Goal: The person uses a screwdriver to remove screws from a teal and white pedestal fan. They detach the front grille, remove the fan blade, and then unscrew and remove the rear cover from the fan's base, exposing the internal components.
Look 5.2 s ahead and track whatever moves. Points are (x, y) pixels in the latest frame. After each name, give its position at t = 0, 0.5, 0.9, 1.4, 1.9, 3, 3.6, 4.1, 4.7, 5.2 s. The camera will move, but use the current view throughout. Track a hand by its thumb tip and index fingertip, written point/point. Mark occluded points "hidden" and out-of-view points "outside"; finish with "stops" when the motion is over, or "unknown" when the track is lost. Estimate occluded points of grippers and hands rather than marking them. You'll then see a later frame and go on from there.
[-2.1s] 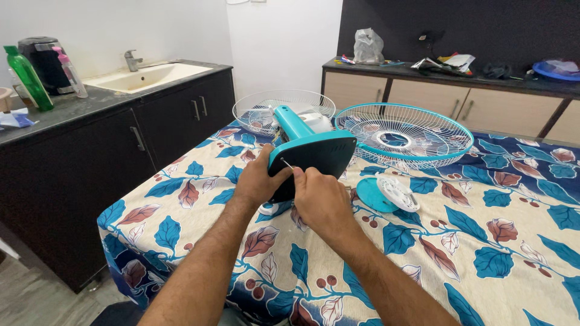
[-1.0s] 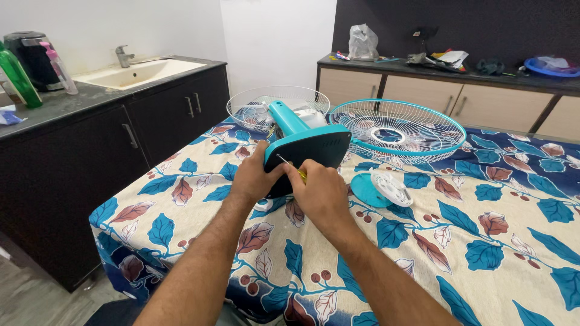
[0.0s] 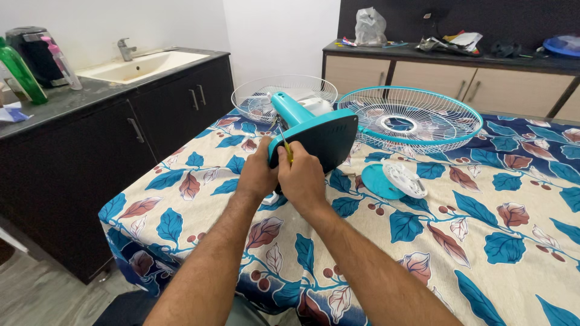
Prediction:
yellow-handled screwdriver: (287, 149) (286, 157) (289, 149) (283, 154) (281, 150) (357, 153) (325, 177) (302, 196) (297, 199) (296, 200)
left hand: (284, 158)/(274, 147) (281, 160)/(273, 140) (285, 158)/(276, 143) (280, 160)/(271, 143) (281, 157)/(269, 138) (291, 157)/(274, 143) (290, 168)/(271, 150) (284, 179)/(271, 176) (277, 173)/(270, 170) (279, 174)/(269, 171)
right hand: (279, 146)/(285, 158) (277, 152)/(284, 155) (282, 147)/(287, 155) (276, 152)/(284, 148) (271, 148)/(280, 145) (360, 162)/(365, 153) (320, 182)/(326, 182) (300, 199)/(301, 201) (298, 202)/(300, 201) (297, 203)/(298, 201)

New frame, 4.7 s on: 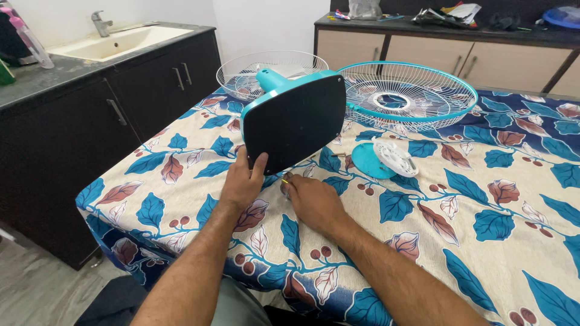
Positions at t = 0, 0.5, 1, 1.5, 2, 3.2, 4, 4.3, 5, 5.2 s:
teal and white fan body with black base: (293, 118) (295, 119) (292, 117) (285, 115) (282, 116) stops
right hand: (287, 185)/(289, 184) (286, 186)/(288, 184) (285, 181)/(290, 185) (279, 181)/(289, 186) (278, 175)/(287, 182) (275, 179)/(289, 180) (279, 181)/(288, 180) (281, 176)/(286, 182) (280, 178)/(286, 181) (277, 179)/(287, 179)

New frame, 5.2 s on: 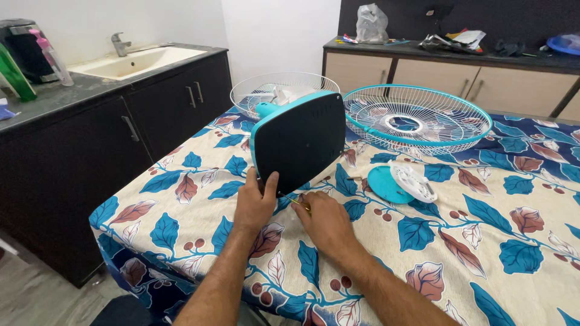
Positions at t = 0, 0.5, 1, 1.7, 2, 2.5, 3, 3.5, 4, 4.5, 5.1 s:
teal and white fan body with black base: (297, 139) (301, 140) (301, 140) (301, 138) (302, 139) (302, 140) (305, 145) stops
yellow-handled screwdriver: (302, 205) (301, 206) (287, 193) (284, 196) (283, 195) (285, 199) (326, 179) (377, 153) (369, 138) (362, 134) (361, 135)
left hand: (275, 175)/(265, 175) (278, 176)/(266, 176) (278, 176)/(268, 178) (278, 175)/(266, 178) (279, 175)/(268, 178) (280, 175)/(268, 177) (282, 179)/(267, 174) (279, 145)/(258, 129) (340, 133)/(349, 113) (336, 130)/(348, 114) (335, 131)/(350, 114)
right hand: (294, 204)/(303, 203) (294, 209)/(305, 201) (281, 200)/(291, 198) (279, 197)/(288, 192) (284, 198)/(289, 193) (283, 201)/(287, 193) (325, 186)/(331, 175) (371, 158)/(374, 154) (370, 138)/(367, 141) (367, 135)/(364, 144) (367, 137)/(363, 145)

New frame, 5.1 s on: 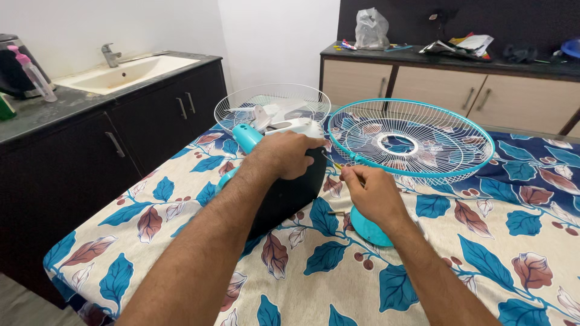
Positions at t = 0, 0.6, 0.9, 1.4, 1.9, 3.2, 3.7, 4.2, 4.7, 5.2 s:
yellow-handled screwdriver: (340, 167) (342, 164) (342, 166) (339, 162) (340, 160) (345, 162) (348, 164) (345, 164) (345, 155) (336, 151)
right hand: (345, 171)/(343, 177) (347, 170)/(345, 178) (345, 169)/(344, 178) (344, 165)/(350, 178) (334, 166)/(353, 173) (338, 169)/(353, 165) (338, 169)/(354, 167) (338, 169)/(351, 166) (330, 159)/(341, 163) (322, 152)/(327, 156)

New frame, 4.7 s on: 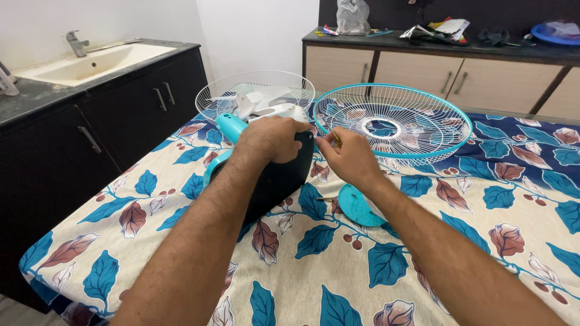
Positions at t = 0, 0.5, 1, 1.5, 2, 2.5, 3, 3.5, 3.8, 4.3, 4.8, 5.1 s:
teal and white fan body with black base: (266, 166) (265, 166) (265, 166) (265, 165) (265, 165) (267, 162) (254, 162) (249, 161) stops
yellow-handled screwdriver: (331, 139) (322, 136) (321, 140) (336, 140) (353, 154) (343, 135) (324, 173) (318, 166) stops
left hand: (295, 148)/(310, 130) (295, 147)/(310, 129) (298, 148)/(310, 129) (293, 147)/(309, 130) (291, 147)/(309, 129) (302, 154)/(306, 123) (274, 133)/(273, 103) (265, 128)/(267, 100) stops
right hand: (316, 143)/(327, 147) (308, 136)/(313, 141) (310, 134)/(318, 146) (321, 146)/(327, 146) (341, 159)/(347, 161) (335, 137)/(329, 131) (323, 174)/(333, 187) (323, 166)/(325, 180) (322, 165)/(324, 181) (317, 167)/(323, 188) (310, 173)/(326, 180) (315, 167)/(319, 179)

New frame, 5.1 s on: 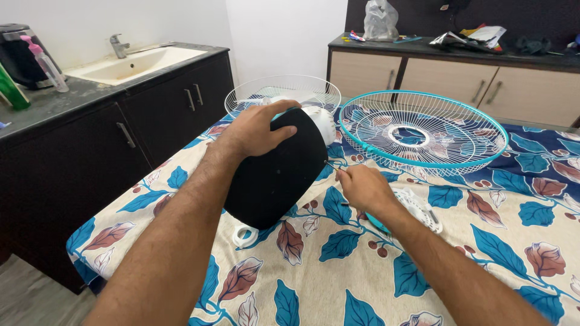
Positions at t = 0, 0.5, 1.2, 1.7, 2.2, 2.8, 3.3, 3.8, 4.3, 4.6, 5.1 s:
teal and white fan body with black base: (275, 163) (279, 163) (278, 163) (279, 163) (280, 162) (279, 163) (277, 162) (279, 163) (277, 162) (276, 161) (294, 157)
yellow-handled screwdriver: (341, 171) (341, 174) (340, 173) (340, 173) (342, 171) (340, 171) (341, 173) (342, 172) (347, 172) (340, 170) (352, 171)
left hand: (295, 131)/(298, 105) (299, 133)/(302, 106) (298, 132)/(300, 105) (298, 132)/(302, 105) (298, 131)/(300, 105) (296, 132)/(300, 107) (295, 131)/(298, 105) (294, 132)/(298, 105) (294, 130)/(297, 104) (293, 131)/(296, 104) (314, 131)/(314, 112)
right hand: (340, 172)/(343, 184) (335, 176)/(349, 187) (339, 169)/(346, 184) (338, 171)/(349, 183) (340, 171)/(350, 182) (335, 171)/(347, 175) (336, 175)/(348, 173) (335, 174)/(348, 175) (336, 169)/(346, 179) (342, 168)/(346, 180) (348, 173)/(356, 182)

